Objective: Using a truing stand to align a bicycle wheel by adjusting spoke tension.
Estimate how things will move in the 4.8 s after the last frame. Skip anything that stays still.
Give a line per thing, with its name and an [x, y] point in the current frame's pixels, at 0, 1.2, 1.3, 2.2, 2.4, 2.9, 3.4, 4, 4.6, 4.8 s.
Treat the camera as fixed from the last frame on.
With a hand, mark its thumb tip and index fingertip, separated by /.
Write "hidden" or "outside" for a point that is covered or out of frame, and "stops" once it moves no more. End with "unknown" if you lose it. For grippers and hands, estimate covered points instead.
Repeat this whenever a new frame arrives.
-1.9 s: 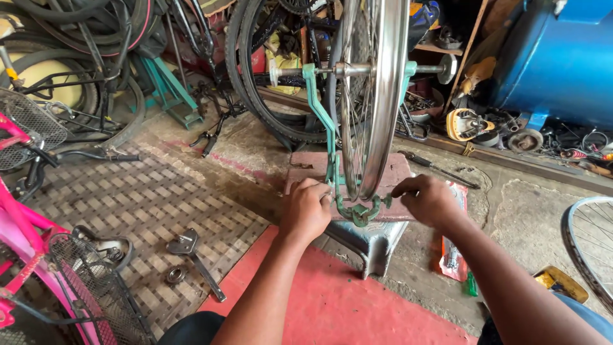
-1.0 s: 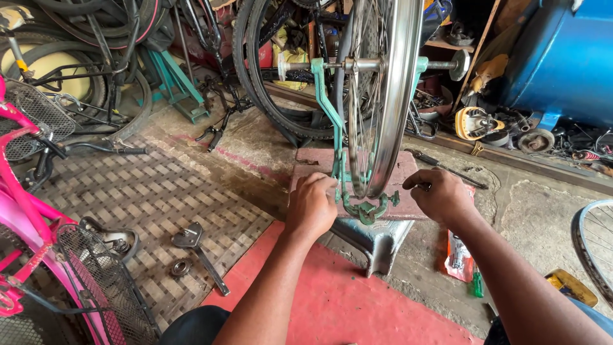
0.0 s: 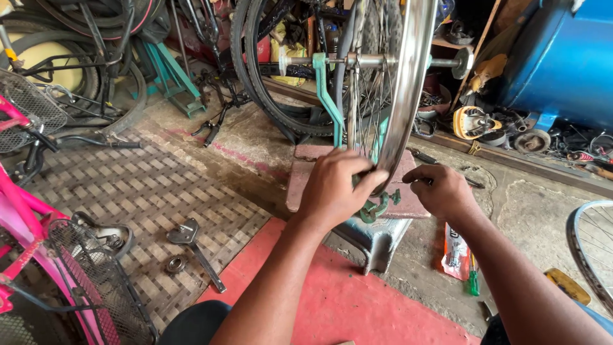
silver spoked bicycle wheel: [387, 77] [387, 75] [386, 75] [386, 76] [387, 76] [393, 76] [399, 89] [403, 91] [401, 89] [397, 89]
small ring-shaped metal spoke wrench: [423, 180] [422, 181] [422, 181] [422, 181] [421, 181] [406, 180] [393, 179] [372, 183] [380, 185] [370, 182]
left hand: [386, 174]/[369, 174] [381, 171]/[371, 168] [381, 171]/[371, 167] [382, 171]/[370, 167] [379, 173]/[365, 175] [361, 221]/[354, 174] [359, 216]/[356, 195] [361, 217]/[358, 196] stops
right hand: [414, 186]/[406, 178] [412, 188]/[406, 178] [413, 188]/[407, 178] [412, 188]/[406, 179] [412, 187]/[406, 178] [412, 167]/[410, 163] [393, 180]/[398, 172] [372, 181]/[378, 179] [380, 186]/[373, 188] [371, 187]/[364, 181]

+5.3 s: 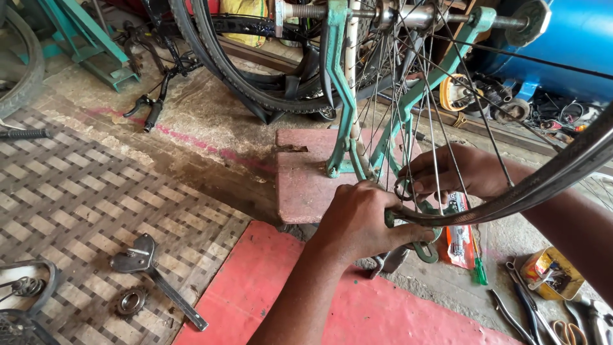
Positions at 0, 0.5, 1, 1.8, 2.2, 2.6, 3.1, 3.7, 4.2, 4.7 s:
left hand: [431, 246]/[408, 216] [427, 238]/[405, 211] [428, 242]/[400, 214] [428, 246]/[401, 215] [428, 245]/[400, 217] [428, 243]/[400, 206] [430, 242]/[411, 209] [428, 246]/[402, 218] [429, 246]/[405, 214] [428, 242]/[399, 213]
right hand: [417, 190]/[403, 182] [413, 200]/[404, 187] [421, 210]/[405, 196] [409, 183]/[402, 180] [398, 187]/[420, 187] [397, 196]/[414, 185] [392, 198]/[417, 188] [411, 187]/[394, 177] [406, 182]/[395, 173] [398, 185]/[414, 191]

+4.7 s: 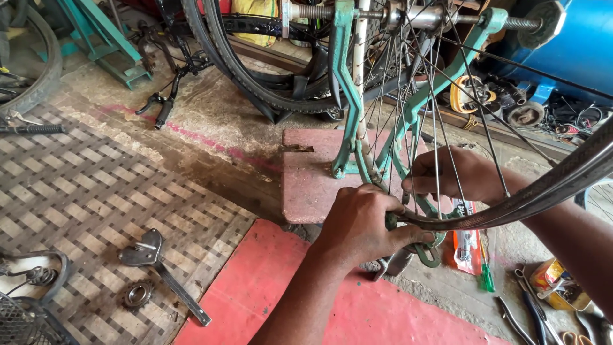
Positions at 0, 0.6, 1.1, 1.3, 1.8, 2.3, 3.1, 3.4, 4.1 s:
silver spoked bicycle wheel: [450, 63] [455, 58] [454, 58] [452, 60] [451, 64] [451, 62] [448, 64] [453, 59] [476, 33]
small ring-shaped metal spoke wrench: [406, 194] [409, 182] [403, 189] [403, 190] [408, 194] [433, 174] [417, 199] [417, 197] [418, 190]
left hand: [431, 245]/[403, 215] [431, 237]/[402, 199] [430, 238]/[391, 188] [431, 238]/[394, 184] [431, 244]/[402, 210] [430, 267]/[401, 219] [426, 266]/[401, 221] [433, 247]/[401, 217] [448, 238]/[419, 214]
right hand: [402, 187]/[419, 193] [405, 196]/[415, 187] [414, 197]/[402, 186] [406, 197]/[400, 190] [414, 189]/[408, 192] [445, 166]/[435, 168] [426, 196]/[417, 195] [431, 201]/[409, 189] [433, 203]/[408, 181]

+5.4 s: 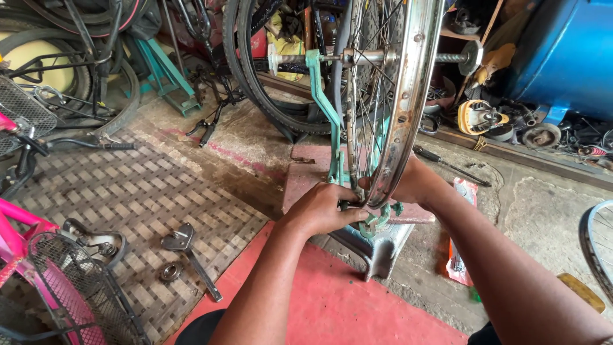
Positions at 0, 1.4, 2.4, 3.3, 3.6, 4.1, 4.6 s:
left hand: [366, 219]/[363, 205] [370, 229]/[358, 205] [367, 232]/[361, 205] [365, 219]/[362, 203] stops
right hand: [363, 186]/[369, 182] [356, 175]/[367, 167] [376, 182]/[368, 182] [358, 182]/[369, 186] [365, 188]/[373, 195] [362, 174]/[375, 192] [400, 152]/[399, 156]

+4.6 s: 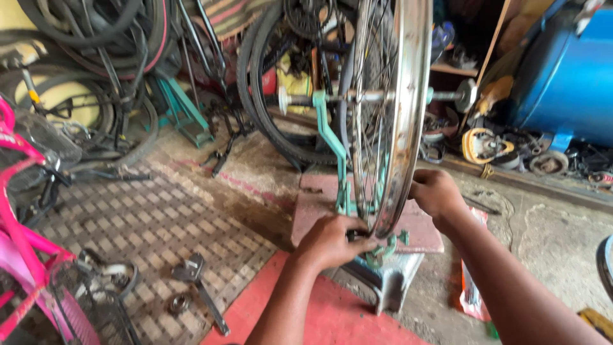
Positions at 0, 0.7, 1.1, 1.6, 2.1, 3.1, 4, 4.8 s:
silver spoked bicycle wheel: [391, 105] [384, 97] [366, 107] [357, 104] [375, 103] [387, 86] [393, 90] [393, 92]
left hand: [373, 247]/[367, 232] [376, 238]/[368, 226] [334, 121]/[333, 104] [335, 109]/[333, 110] [341, 167]/[336, 155] [388, 224]/[384, 216] [396, 214]/[391, 207] [397, 218]/[394, 205]
right hand: [403, 183]/[402, 186] [417, 107]/[415, 92] [390, 112]/[391, 98] [387, 107]/[390, 94] [413, 111]/[404, 104] [401, 203]/[390, 194] [390, 207]/[383, 205] [391, 195]/[383, 191]

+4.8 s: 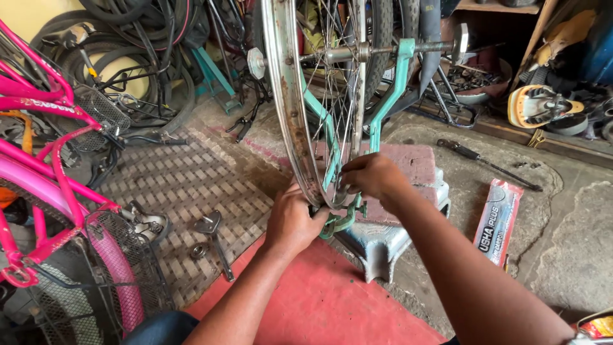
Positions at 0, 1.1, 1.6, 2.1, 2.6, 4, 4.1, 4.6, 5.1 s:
left hand: [328, 205]/[327, 192] [328, 206]/[322, 207] [329, 206]/[321, 208] [329, 207]/[318, 214] [330, 208]/[322, 209] [327, 204]/[317, 212] [328, 202]/[318, 209] [331, 207]/[320, 215] [331, 206]/[321, 214]
right hand: [345, 178]/[344, 173] [328, 187]/[350, 190] [346, 169]/[353, 186] [344, 174]/[348, 175] [336, 180]/[348, 178] [340, 183]/[336, 190] [343, 184]/[340, 193] [348, 173]/[351, 172] [338, 176]/[354, 177]

